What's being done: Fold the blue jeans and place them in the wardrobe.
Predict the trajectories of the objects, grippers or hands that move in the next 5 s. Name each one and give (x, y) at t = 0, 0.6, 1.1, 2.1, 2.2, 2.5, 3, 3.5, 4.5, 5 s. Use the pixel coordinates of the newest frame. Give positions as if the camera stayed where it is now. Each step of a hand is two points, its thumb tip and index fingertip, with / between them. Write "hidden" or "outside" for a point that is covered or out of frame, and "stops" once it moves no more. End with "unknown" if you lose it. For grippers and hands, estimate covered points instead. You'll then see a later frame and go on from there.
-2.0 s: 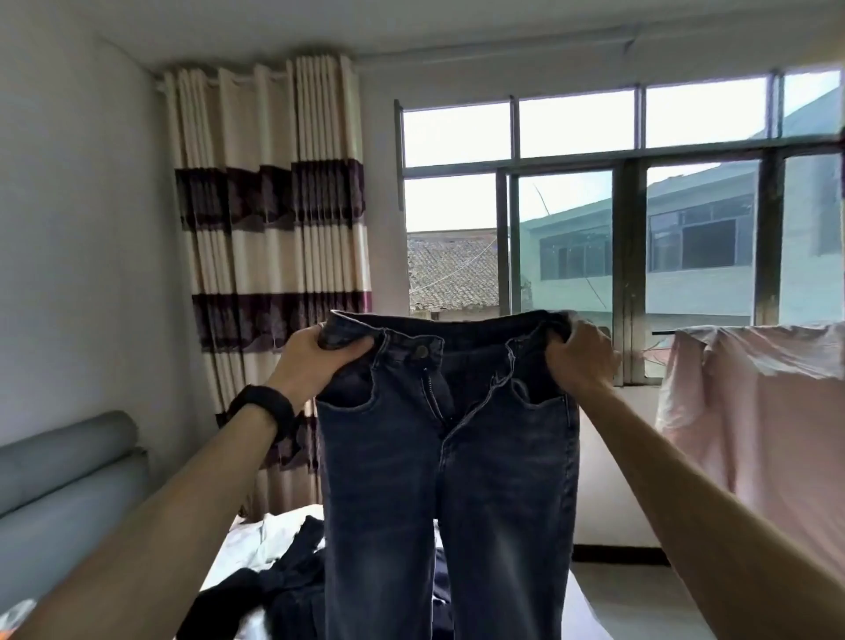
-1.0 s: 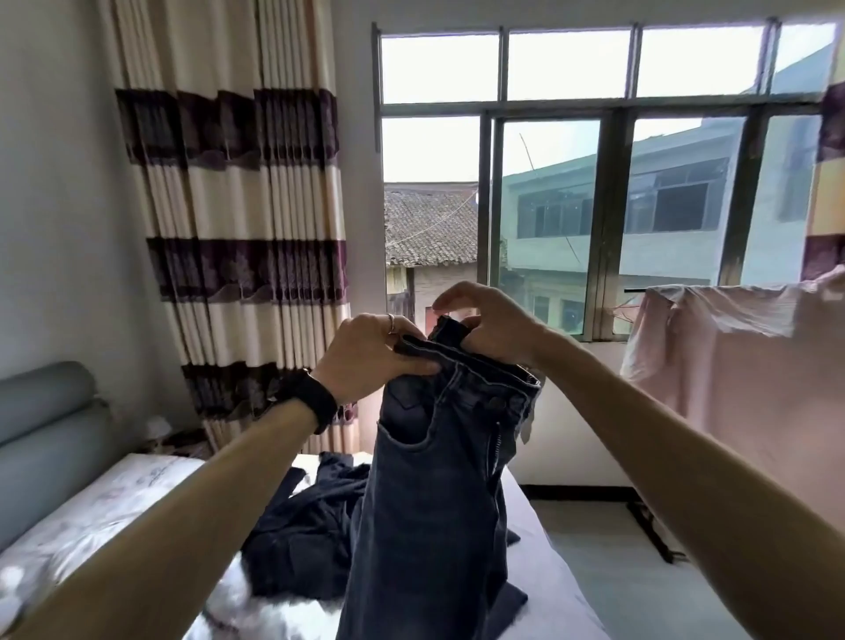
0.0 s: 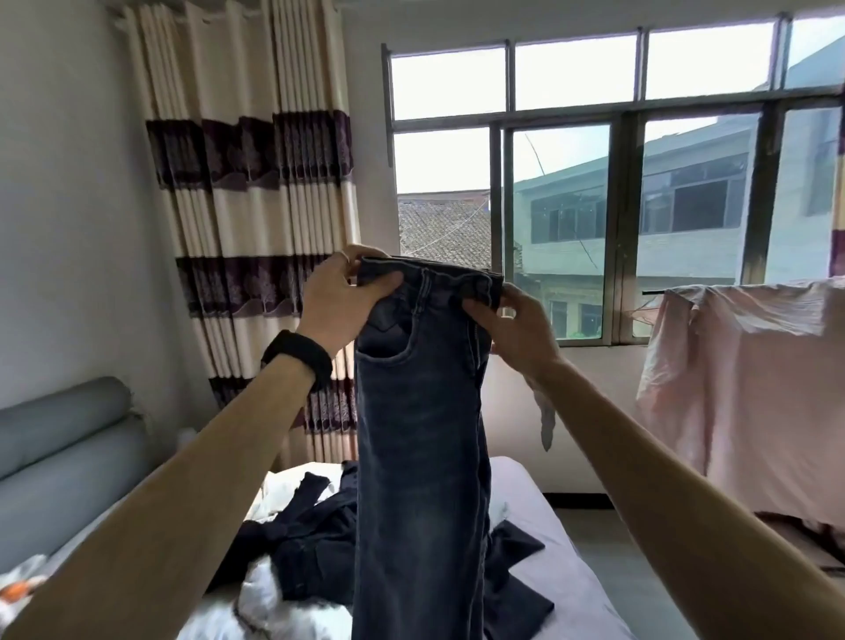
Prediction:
blue jeans: (420, 449) (439, 502) (381, 576) outside outside (383, 623) (391, 605) outside outside outside
left hand: (402, 278)/(385, 257) (392, 296)/(374, 294) (346, 341)/(343, 346) (381, 629)/(372, 617) (377, 616)/(368, 607) (374, 525)/(368, 523) (383, 523)/(375, 518) outside outside outside
right hand: (462, 300)/(468, 292) (472, 287)/(476, 288) (418, 338)/(430, 371) (430, 610)/(431, 605) (426, 602)/(428, 600) (414, 522)/(416, 521) (411, 525)/(420, 513) outside outside outside

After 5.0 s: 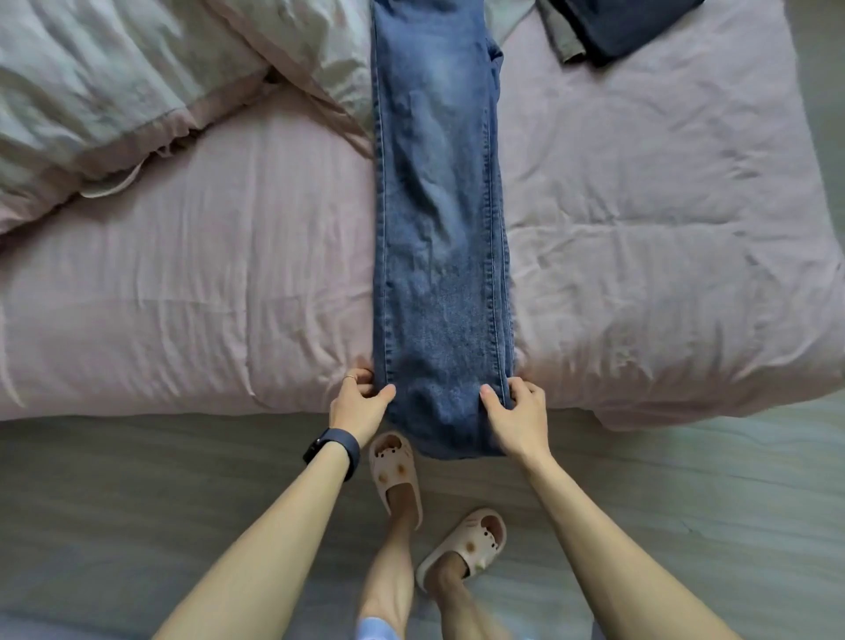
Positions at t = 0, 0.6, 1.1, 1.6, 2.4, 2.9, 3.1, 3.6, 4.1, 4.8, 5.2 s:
blue jeans: (440, 224) (443, 246) (447, 264) (443, 264) (457, 259) (455, 266) (461, 275) (460, 215) (446, 165) (443, 141) (443, 145)
left hand: (393, 385)/(374, 377) (407, 436)/(392, 411) (407, 459)/(374, 442) (409, 458)/(402, 460) (404, 493)/(403, 476) (388, 576)/(369, 558) (391, 571)/(367, 541) (364, 434)/(388, 396) (380, 178)/(368, 184) (375, 159)/(369, 159) (393, 161)/(388, 161)
right hand: (481, 390)/(490, 399) (476, 443)/(482, 416) (492, 465)/(487, 437) (501, 471)/(499, 459) (541, 490)/(546, 516) (572, 591)/(585, 581) (577, 583)/(585, 548) (590, 426)/(576, 398) (507, 182)/(525, 175) (525, 174)/(528, 180) (507, 171)/(512, 178)

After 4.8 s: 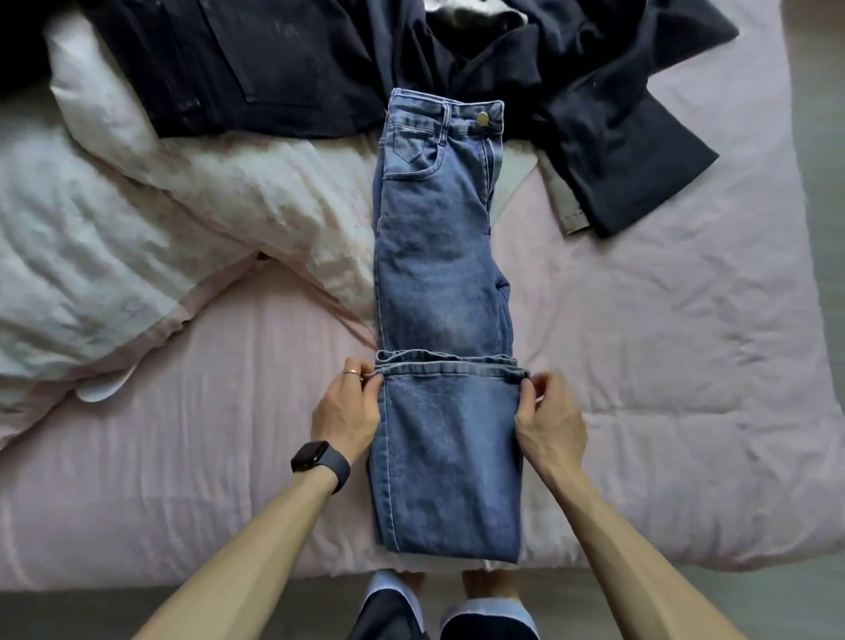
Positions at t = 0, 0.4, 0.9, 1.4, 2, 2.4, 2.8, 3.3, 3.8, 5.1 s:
blue jeans: (444, 343) (444, 332) (444, 330) (441, 246) (445, 248) (446, 261) (444, 269) (443, 270) (443, 271) (474, 421)
left hand: (376, 374)/(370, 377) (394, 358)/(388, 354) (362, 272)/(370, 266) (369, 99)/(376, 87) (452, 201)/(450, 145) (408, 153)/(405, 113) (434, 304)/(441, 264) (421, 438)/(429, 378) (414, 407)/(421, 347) (432, 364)/(402, 354)
right hand: (527, 382)/(531, 388) (509, 371)/(514, 374) (522, 286)/(530, 273) (516, 126)/(522, 113) (467, 158)/(480, 121) (478, 157)/(481, 118) (454, 289)/(457, 245) (467, 437)/(460, 372) (472, 406)/(462, 365) (526, 361)/(534, 349)

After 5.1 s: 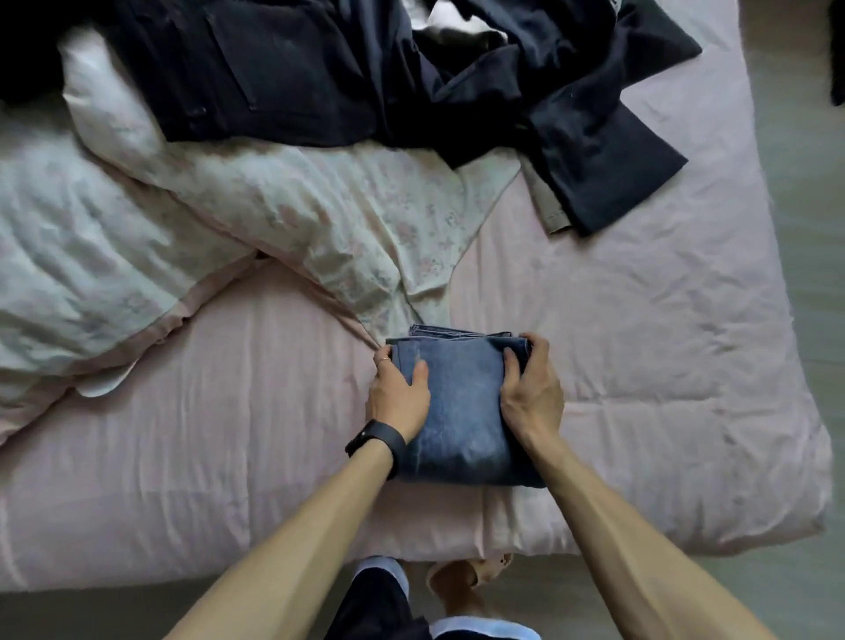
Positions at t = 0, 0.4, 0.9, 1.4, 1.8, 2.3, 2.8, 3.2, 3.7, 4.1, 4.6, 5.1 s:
blue jeans: (462, 409) (454, 400) (457, 400) (454, 395) (462, 404) (460, 405) (458, 400) (409, 326) hidden hidden hidden hidden
left hand: (421, 355)/(393, 348) (414, 351)/(394, 326) (444, 400)/(437, 357) (444, 398)/(442, 352) (450, 401)/(421, 359) (457, 397)/(427, 351) (454, 387)/(420, 342) (406, 306)/(320, 245) unknown
right hand: (509, 351)/(517, 340) (500, 343)/(516, 333) (469, 401)/(480, 360) (466, 391)/(482, 353) (467, 395)/(495, 359) (467, 393)/(495, 355) (465, 383)/(494, 343) (420, 291)/(445, 212) unknown

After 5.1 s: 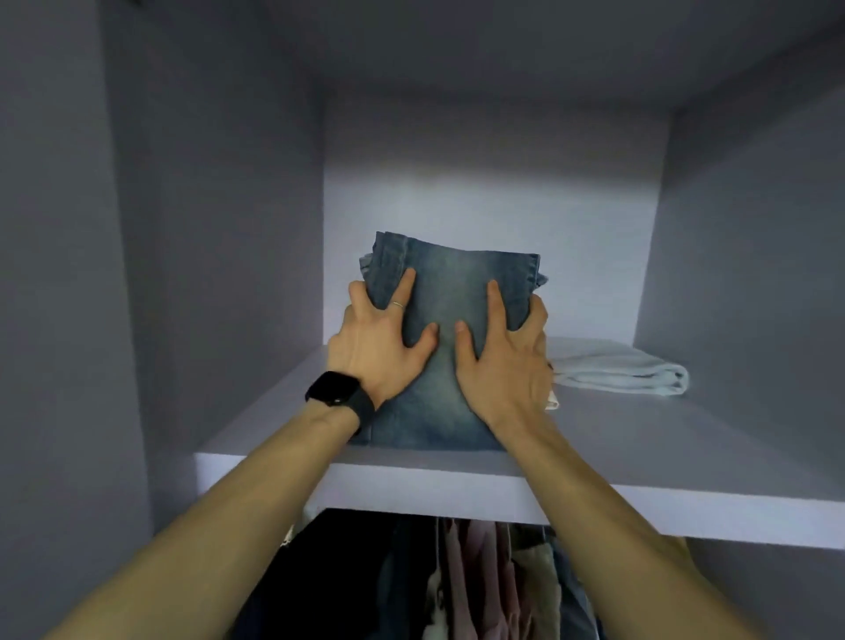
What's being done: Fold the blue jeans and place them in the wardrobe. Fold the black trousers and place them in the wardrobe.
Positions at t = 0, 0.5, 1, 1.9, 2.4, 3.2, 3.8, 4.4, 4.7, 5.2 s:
blue jeans: (449, 343) (331, 412) (439, 412) (673, 412) (682, 413) (663, 399) (637, 396) hidden hidden hidden
left hand: (438, 323)/(407, 266) (333, 380)/(315, 359) (401, 388)/(396, 390) (625, 392)/(597, 374) (457, 382)/(471, 376) (467, 382)/(484, 379) (641, 549)/(655, 515) unknown
right hand: (464, 321)/(497, 281) (352, 380)/(383, 367) (441, 378)/(443, 365) (696, 409)/(683, 411) (641, 394)/(641, 404) (635, 392)/(638, 393) (700, 600)/(699, 554) unknown

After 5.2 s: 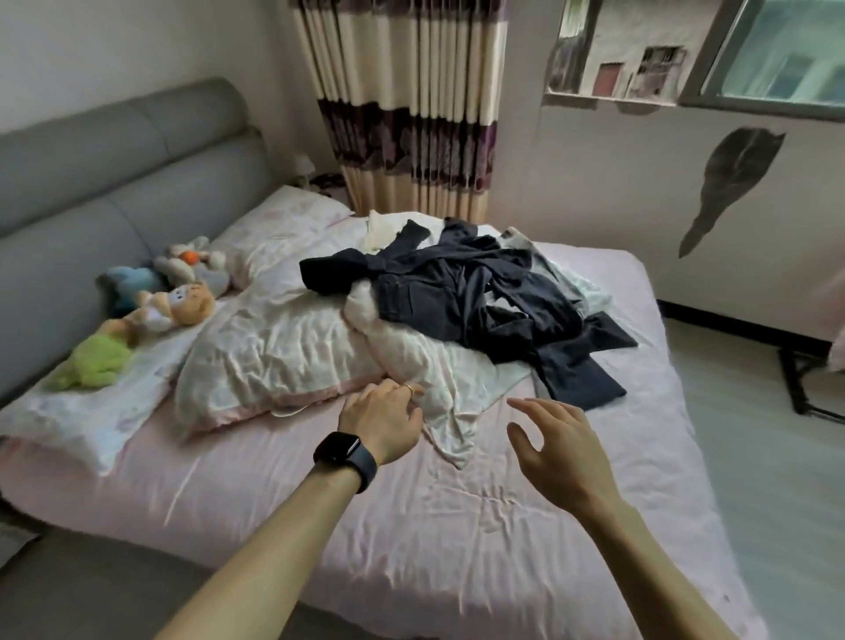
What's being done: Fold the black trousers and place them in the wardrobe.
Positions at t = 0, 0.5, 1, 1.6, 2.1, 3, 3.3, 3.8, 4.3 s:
black trousers: (429, 303) (429, 303) (429, 303) (417, 287) (434, 243) (537, 117) (565, 70) (518, 285) (540, 426)
left hand: (415, 404)/(421, 387) (389, 349)/(392, 337) (343, 335)/(347, 326) (328, 350)/(335, 335) (415, 289)/(401, 250) outside outside (519, 164)/(524, 167) (550, 302)/(557, 294)
right hand: (512, 426)/(510, 400) (459, 348)/(462, 327) (394, 325)/(398, 314) (403, 301)/(402, 302) (450, 200)/(446, 198) outside outside (600, 149)/(578, 129) (587, 285)/(566, 265)

